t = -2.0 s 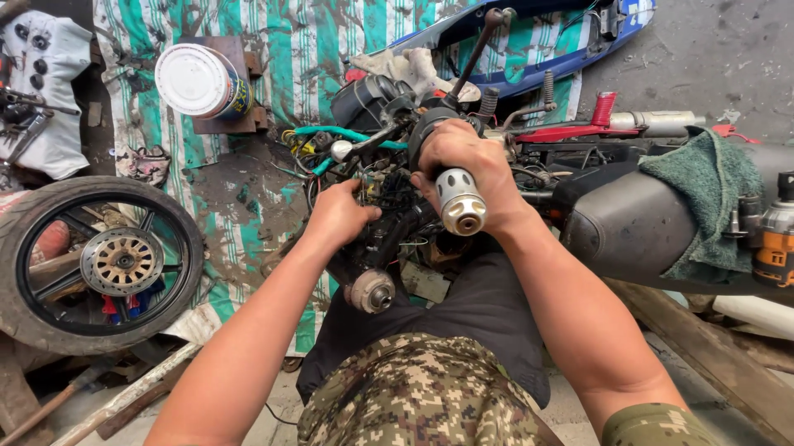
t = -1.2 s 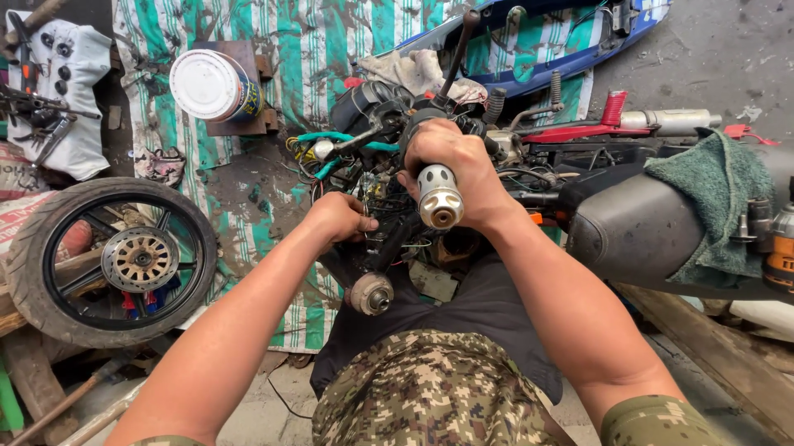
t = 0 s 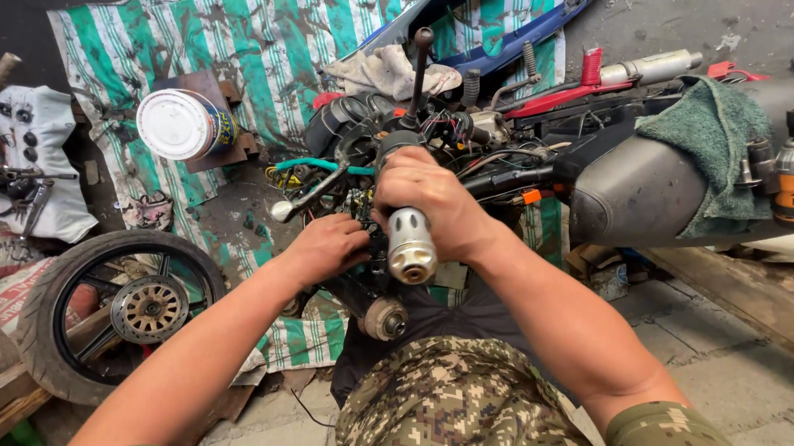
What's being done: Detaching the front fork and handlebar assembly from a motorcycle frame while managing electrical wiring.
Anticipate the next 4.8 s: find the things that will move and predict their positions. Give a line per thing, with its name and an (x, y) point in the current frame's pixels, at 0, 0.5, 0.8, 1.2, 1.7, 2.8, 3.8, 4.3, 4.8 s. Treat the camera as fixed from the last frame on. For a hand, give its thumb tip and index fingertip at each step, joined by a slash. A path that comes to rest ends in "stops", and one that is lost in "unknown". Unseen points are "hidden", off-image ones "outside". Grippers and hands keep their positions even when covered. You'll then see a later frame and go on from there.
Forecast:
motorcycle handlebar and front fork assembly: (387, 192) (403, 200) (406, 203) (397, 192) (397, 186) (408, 202) (407, 198) (409, 204) (405, 195)
wiring bundle with teal sleeves: (316, 188) (324, 192) (324, 192) (322, 185) (319, 179) (320, 186) (332, 197) (335, 199) (331, 194)
left hand: (371, 257)/(359, 246) (363, 257)/(364, 254) (358, 257)/(373, 230) (385, 186)/(374, 195) (378, 183)/(369, 192) (371, 201)/(367, 201) (411, 217)/(392, 186) (413, 212)/(400, 189) (406, 188)/(391, 182)
right hand: (367, 207)/(387, 218) (380, 248)/(396, 264) (382, 256)/(399, 267) (385, 238)/(400, 243) (380, 237)/(393, 242) (386, 261)/(402, 269) (487, 189)/(469, 184) (458, 189)/(460, 189) (446, 231)/(433, 248)

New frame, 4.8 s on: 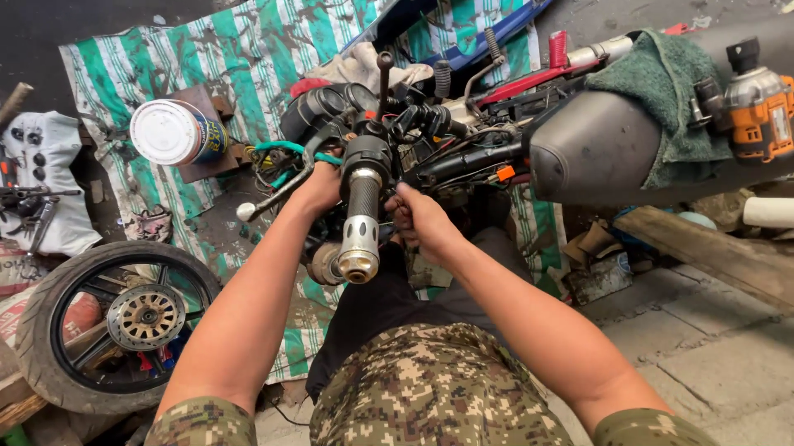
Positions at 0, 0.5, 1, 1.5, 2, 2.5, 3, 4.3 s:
motorcycle handlebar and front fork assembly: (365, 167) (362, 156) (360, 153) (361, 153) (356, 153) (357, 153) (354, 155) (358, 148)
left hand: (363, 157)/(353, 157) (364, 170)/(347, 155) (350, 154)/(348, 165) (358, 158)/(349, 165) (361, 167)/(354, 171) (363, 162)/(352, 170) (363, 166)/(350, 176) (352, 166)/(344, 176)
right hand: (399, 192)/(388, 210) (388, 206)/(387, 200) (392, 202)/(385, 200) (390, 195)/(380, 194) (388, 183)/(387, 181) (394, 185)/(383, 184) (393, 150)/(389, 154) (396, 159)/(386, 158)

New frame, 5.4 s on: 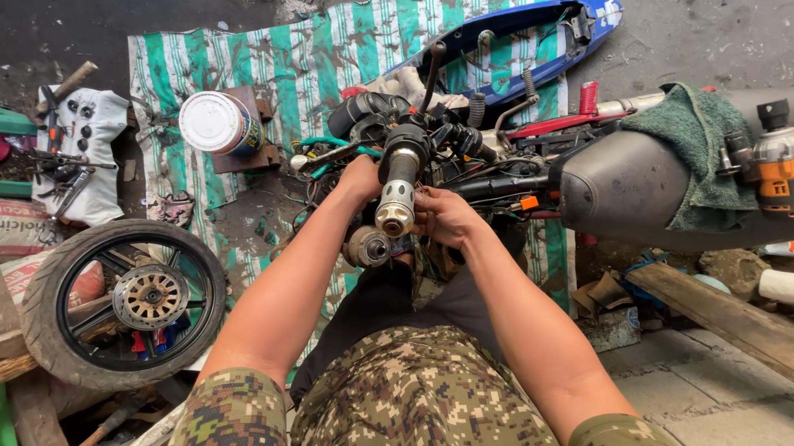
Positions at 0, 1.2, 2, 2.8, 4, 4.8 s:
left hand: (388, 164)/(383, 177) (389, 161)/(382, 179) (386, 168)/(383, 180) (387, 175)/(379, 173) (387, 174)/(376, 174) (373, 189)/(366, 187)
right hand: (410, 191)/(410, 196) (399, 201)/(396, 205) (410, 232)/(402, 235) (408, 242)/(395, 242) (405, 237)/(393, 229) (412, 230)/(402, 222)

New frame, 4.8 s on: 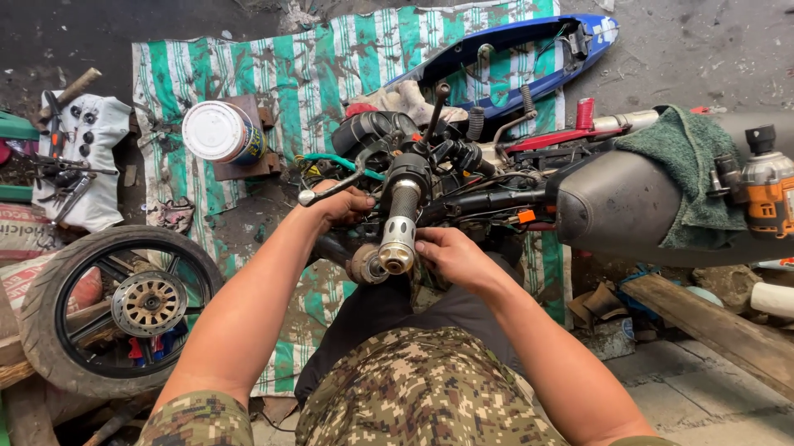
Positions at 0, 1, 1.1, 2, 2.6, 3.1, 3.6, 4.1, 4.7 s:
left hand: (376, 201)/(369, 199) (398, 230)/(385, 223) (399, 229)/(385, 222) (404, 225)/(396, 220) (407, 225)/(401, 218) (408, 227)/(402, 217) (405, 228)/(401, 215) (407, 227)/(403, 212) (358, 203)/(356, 195)
right hand: (415, 243)/(405, 235) (404, 258)/(424, 269) (403, 261)/(427, 270) (408, 242)/(406, 253) (396, 232)/(402, 247) (436, 214)/(446, 221) (422, 193)/(416, 188) (431, 193)/(421, 203) (423, 190)/(411, 202)

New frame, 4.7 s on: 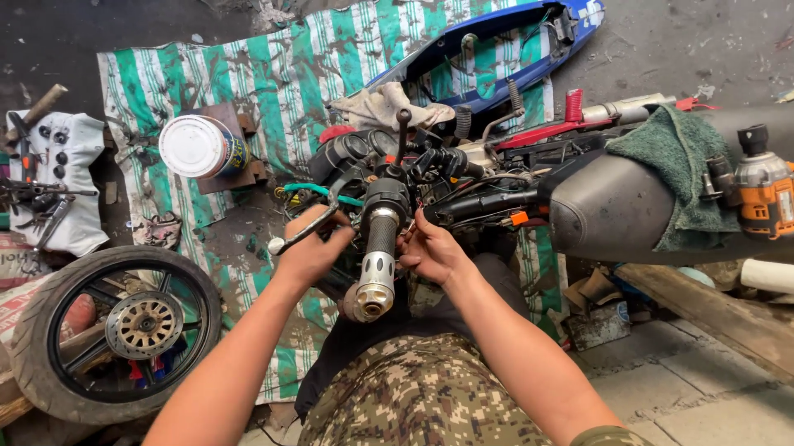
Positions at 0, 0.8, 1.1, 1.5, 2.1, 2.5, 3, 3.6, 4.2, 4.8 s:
motorcycle handlebar and front fork assembly: (382, 206) (392, 208) (399, 211) (411, 204) (412, 206) (415, 222) (417, 221) (407, 204) (395, 204) (399, 205)
wiring bundle with teal sleeves: (310, 202) (311, 210) (311, 210) (324, 212) (323, 200) (326, 197) (336, 197) (330, 199) stops
left hand: (350, 233)/(348, 225) (230, 259)/(223, 236) (245, 260)/(253, 256) (310, 218)/(303, 215) (312, 219)/(312, 203) (312, 218)/(316, 193) (329, 216)/(323, 195) (278, 231)/(287, 230) (200, 398)/(216, 400) (159, 322)/(160, 315)
right hand: (416, 209)/(405, 223) (410, 223)/(407, 219) (423, 217)/(414, 214) (438, 208)/(424, 209) (431, 202)/(431, 210) (435, 218)/(426, 219) (431, 220)/(429, 221) (429, 205)/(423, 206) (423, 208)/(415, 207) (423, 208)/(411, 206)

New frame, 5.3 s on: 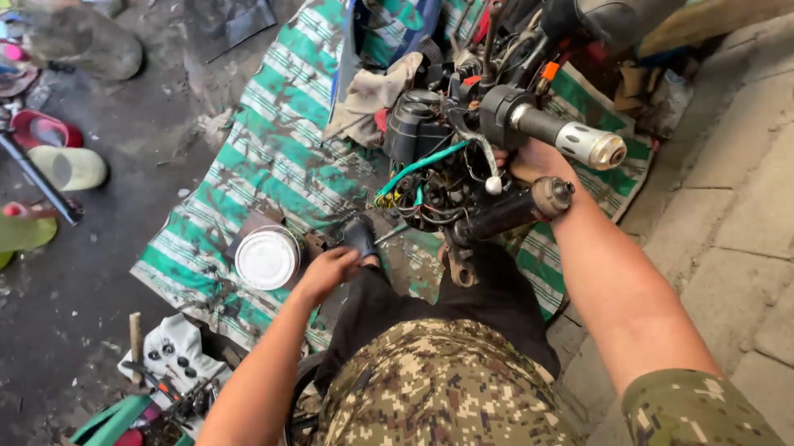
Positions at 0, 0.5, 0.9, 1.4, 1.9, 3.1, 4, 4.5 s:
motorcycle handlebar and front fork assembly: (478, 146) (496, 149) (493, 149) (474, 143) (480, 152) (483, 148) (479, 149) (474, 143)
wiring bundle with teal sleeves: (419, 188) (425, 186) (421, 182) (418, 183) (431, 179) (439, 175) (431, 180) (425, 182)
left hand: (357, 254)/(356, 261) (414, 182)/(408, 195) (418, 203)/(407, 181) (414, 208)/(395, 195) (418, 214)/(427, 200) (423, 198)/(427, 198) (410, 217)/(426, 197) (432, 239)/(414, 217)
right hand: (555, 149)/(545, 150) (610, 145)/(600, 143) (594, 169)/(586, 162) (554, 128)/(549, 118) (562, 198)/(563, 188) (463, 268)/(473, 255) (473, 249)/(498, 223) (481, 265)/(495, 248)

